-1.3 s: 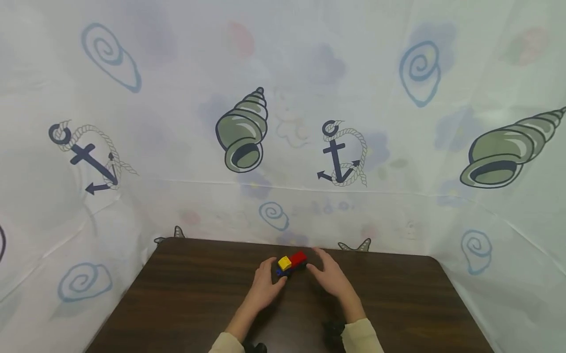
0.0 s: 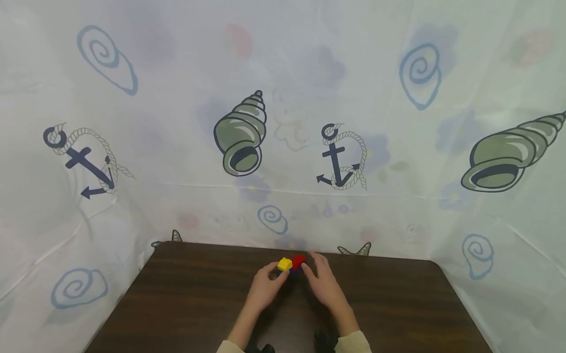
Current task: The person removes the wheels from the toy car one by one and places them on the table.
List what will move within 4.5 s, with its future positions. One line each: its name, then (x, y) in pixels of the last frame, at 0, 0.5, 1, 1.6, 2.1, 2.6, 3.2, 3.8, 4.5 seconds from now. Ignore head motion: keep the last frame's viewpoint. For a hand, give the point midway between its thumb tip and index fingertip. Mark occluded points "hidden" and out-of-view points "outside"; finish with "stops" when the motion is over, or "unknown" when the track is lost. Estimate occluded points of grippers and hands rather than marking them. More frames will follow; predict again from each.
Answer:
blue, red and yellow toy car: (291, 265) (288, 263) (279, 266) (281, 283) (282, 286) (284, 289) (284, 290) (279, 289) (272, 282)
black toy wheel: hidden hidden (282, 272) (285, 269) hidden hidden hidden hidden (301, 260)
black toy wheel: hidden hidden hidden hidden hidden (291, 309) (289, 311) (286, 304) (282, 297)
left hand: (279, 267) (274, 261) (268, 259) (270, 260) (275, 265) (278, 267) (279, 268) (273, 265) (266, 263)
right hand: (296, 258) (279, 270) (271, 272) (275, 266) (279, 270) (284, 273) (287, 274) (278, 271) (288, 256)

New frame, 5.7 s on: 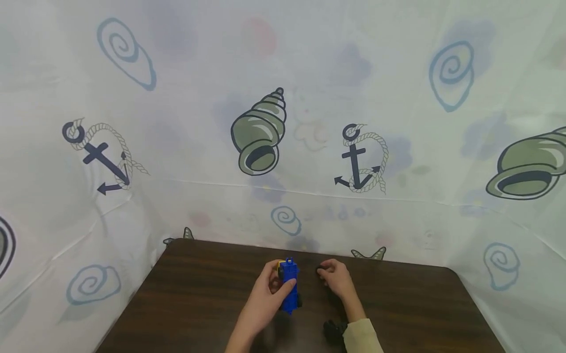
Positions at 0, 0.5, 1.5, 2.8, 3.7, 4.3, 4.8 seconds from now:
blue, red and yellow toy car: (289, 285) (286, 283) (284, 280) (286, 285) (285, 282) (275, 275) (278, 273)
black toy wheel: (299, 301) (299, 296) hidden hidden hidden (324, 267) (331, 270)
left hand: (282, 269) (280, 266) (280, 267) (278, 268) (277, 266) (267, 263) (269, 266)
right hand: (312, 267) (321, 264) (289, 285) (294, 288) (304, 276) (314, 263) (322, 269)

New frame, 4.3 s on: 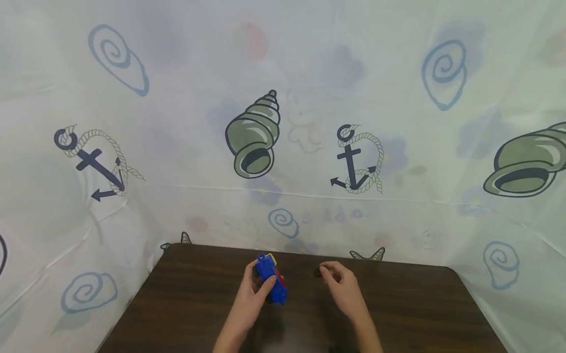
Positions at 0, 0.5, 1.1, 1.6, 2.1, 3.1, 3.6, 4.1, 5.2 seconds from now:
blue, red and yellow toy car: (272, 278) (275, 276) (277, 271) (281, 275) (279, 274) (292, 300) (297, 310) (289, 302) (291, 305)
black toy wheel: hidden hidden (259, 284) (261, 282) (262, 277) (296, 284) hidden hidden hidden
black toy wheel: hidden hidden (281, 265) (287, 264) (290, 264) (307, 311) hidden hidden (296, 323)
left hand: (264, 266) (266, 269) (270, 270) (271, 273) (267, 271) (287, 284) (291, 288) (284, 277) (284, 283)
right hand: (312, 265) (321, 271) (320, 271) (319, 272) (320, 272) (298, 269) (286, 282) (286, 282) (291, 286)

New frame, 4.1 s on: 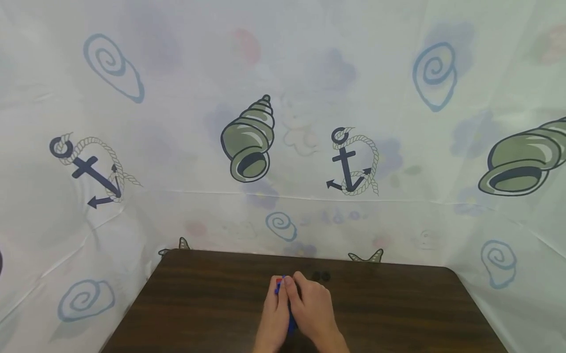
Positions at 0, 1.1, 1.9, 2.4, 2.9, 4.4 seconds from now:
right hand: (283, 285) (289, 289) (287, 292) (291, 287) (296, 271) (328, 275)

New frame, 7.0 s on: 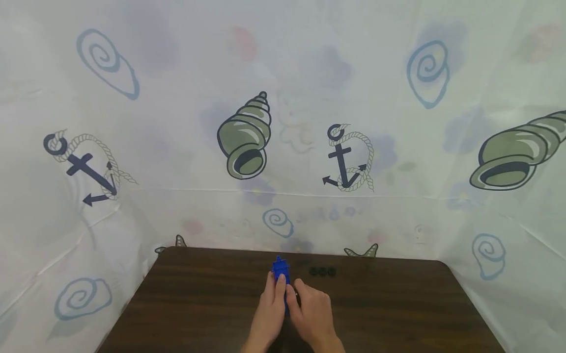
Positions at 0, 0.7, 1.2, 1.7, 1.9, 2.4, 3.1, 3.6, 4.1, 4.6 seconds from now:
blue, red and yellow toy car: (282, 280) (281, 284) (283, 284) (284, 286) (284, 286) (285, 286) (266, 279) (278, 280) (277, 282) (284, 284)
black toy wheel: hidden hidden hidden hidden hidden hidden (313, 287) (330, 273) (344, 262) (343, 270)
left hand: (277, 274) (278, 280) (279, 279) (280, 280) (280, 281) (280, 279) (258, 267) (273, 273) (276, 278) (280, 283)
right hand: (285, 292) (285, 294) (286, 294) (287, 294) (287, 294) (287, 294) (306, 281) (321, 262) (334, 262) (333, 270)

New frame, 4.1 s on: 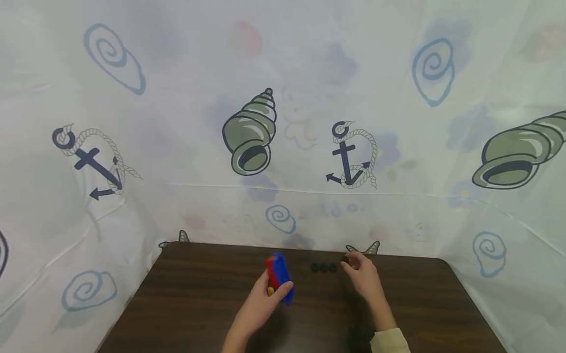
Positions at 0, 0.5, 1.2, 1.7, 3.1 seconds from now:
blue, red and yellow toy car: (280, 277) (287, 279) (288, 280) (291, 282) hidden
black toy wheel: (346, 259) (345, 267) (343, 266) (344, 266) (348, 272)
left hand: (279, 273) (283, 279) (285, 282) (286, 285) unknown

